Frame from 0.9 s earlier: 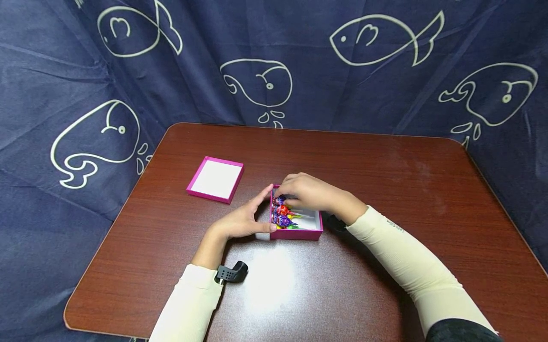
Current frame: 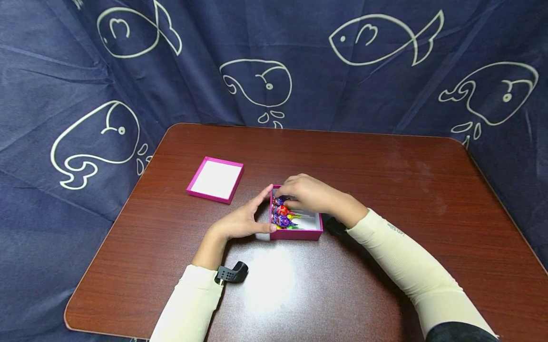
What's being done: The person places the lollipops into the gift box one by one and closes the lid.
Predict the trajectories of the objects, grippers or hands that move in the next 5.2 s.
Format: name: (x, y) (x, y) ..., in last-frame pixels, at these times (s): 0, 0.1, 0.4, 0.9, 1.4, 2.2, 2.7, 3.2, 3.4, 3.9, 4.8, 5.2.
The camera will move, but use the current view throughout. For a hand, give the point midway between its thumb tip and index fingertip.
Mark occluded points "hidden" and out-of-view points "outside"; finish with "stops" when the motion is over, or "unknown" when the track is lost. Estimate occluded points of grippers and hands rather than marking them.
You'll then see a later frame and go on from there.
pink gift box lid: (216, 180) (216, 180) (216, 180) (216, 180) (216, 180) (216, 180) (215, 181) (214, 178) (215, 169) (219, 146) (266, 151) (283, 166)
left hand: (279, 206) (279, 206) (279, 206) (276, 204) (261, 197) (181, 177) (195, 172) (197, 166) (196, 159) (198, 143) (245, 148) (265, 168)
right hand: (284, 201) (284, 201) (287, 201) (299, 193) (287, 195) (227, 208) (228, 196) (228, 187) (230, 179) (243, 157) (294, 152) (312, 173)

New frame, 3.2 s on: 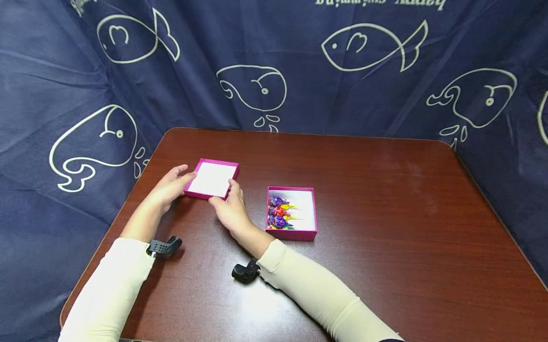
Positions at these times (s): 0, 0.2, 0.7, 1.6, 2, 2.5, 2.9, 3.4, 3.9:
pink gift box lid: (211, 180) (212, 171) (216, 148) (263, 152) (279, 167) (292, 190) (292, 197) (294, 201) (293, 208)
left hand: (195, 168) (194, 162) (196, 145) (242, 149) (262, 169) (276, 198) (278, 207) (279, 210) (278, 220)
right hand: (225, 188) (227, 181) (240, 159) (290, 153) (307, 173) (321, 201) (321, 209) (321, 217) (319, 225)

